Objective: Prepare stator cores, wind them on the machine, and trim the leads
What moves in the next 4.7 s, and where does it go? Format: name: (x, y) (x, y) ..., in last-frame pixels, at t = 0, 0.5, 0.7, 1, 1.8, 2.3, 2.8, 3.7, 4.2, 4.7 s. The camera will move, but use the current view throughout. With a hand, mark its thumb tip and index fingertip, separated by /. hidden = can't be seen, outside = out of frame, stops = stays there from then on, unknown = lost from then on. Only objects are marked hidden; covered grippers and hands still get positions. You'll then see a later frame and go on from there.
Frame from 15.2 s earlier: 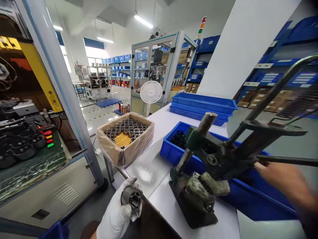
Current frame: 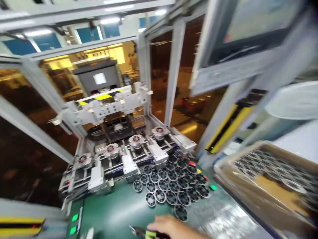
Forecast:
green-handled wire cutters: (147, 234) (144, 231) (143, 230) stops
copper-wound stator: (84, 159) (80, 169) (82, 166) (70, 171) outside outside outside outside stops
copper-wound stator: (112, 149) (112, 149) (112, 149) (112, 149) (111, 154) (110, 153) (113, 202) outside stops
copper-wound stator: (136, 140) (136, 140) (136, 140) (136, 140) (136, 140) (136, 140) (136, 140) (134, 139) (110, 180) outside

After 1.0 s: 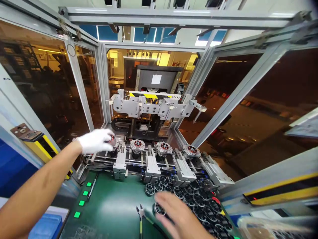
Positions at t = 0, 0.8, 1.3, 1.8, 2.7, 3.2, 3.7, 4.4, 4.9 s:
copper-wound stator: (112, 141) (101, 219) (101, 216) (101, 214) (104, 218) stops
copper-wound stator: (138, 143) (136, 144) (137, 143) (131, 184) (116, 219) stops
copper-wound stator: (164, 147) (164, 147) (164, 147) (164, 147) (163, 141) (140, 165) (91, 233) hidden hidden
copper-wound stator: (191, 150) (191, 150) (191, 150) (191, 150) (191, 150) (194, 146) (195, 149) (132, 212) outside
left hand: (112, 150)/(110, 150) (103, 224)/(105, 220) (104, 221)/(105, 219) (106, 219)/(106, 216) (166, 153)/(165, 144) (145, 177)/(143, 175) outside/(95, 238) (126, 206)/(125, 188) (120, 223)/(119, 204)
right hand: (157, 197)/(152, 185) (138, 151)/(140, 148) (138, 150)/(140, 147) (131, 203)/(128, 199) outside/(191, 232) (200, 159)/(199, 149) (193, 154)/(197, 152) (139, 222)/(136, 211) (169, 214)/(162, 209)

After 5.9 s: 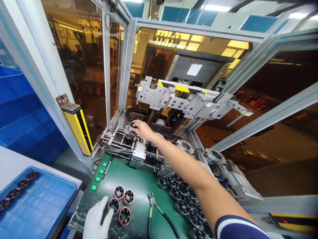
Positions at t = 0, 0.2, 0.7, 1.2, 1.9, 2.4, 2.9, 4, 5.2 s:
unwound stator core: (200, 232) (200, 232) (200, 232) (200, 232) (200, 232) (200, 232) (200, 232) (200, 232) (207, 231)
left hand: (109, 210)/(106, 199) (67, 208)/(92, 182) (24, 231)/(81, 195) outside/(70, 213) outside outside/(120, 229) outside outside/(128, 227) (119, 205)/(119, 202)
right hand: (132, 130)/(131, 129) (132, 131)/(131, 130) (133, 133)/(132, 132) (132, 133)/(132, 132) (133, 138)/(131, 132) outside/(155, 228) outside outside outside/(202, 234)

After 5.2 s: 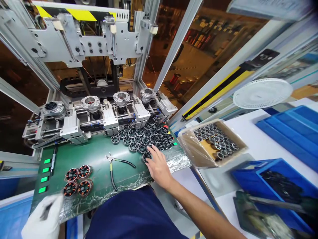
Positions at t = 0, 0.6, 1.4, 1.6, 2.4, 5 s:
unwound stator core: (148, 157) (81, 192) (86, 103) (86, 102) stops
unwound stator core: (133, 147) (133, 147) (133, 147) (133, 147) (133, 148) (120, 95)
left hand: (61, 201)/(63, 197) (94, 194)/(83, 178) (71, 198)/(65, 191) (71, 198)/(65, 190) (55, 201)/(54, 191) (64, 189)/(61, 183)
right hand: (148, 163)/(145, 162) (89, 190)/(91, 193) (89, 107)/(89, 107) (89, 107)/(89, 107) (130, 150)/(129, 148) (137, 125)/(133, 119)

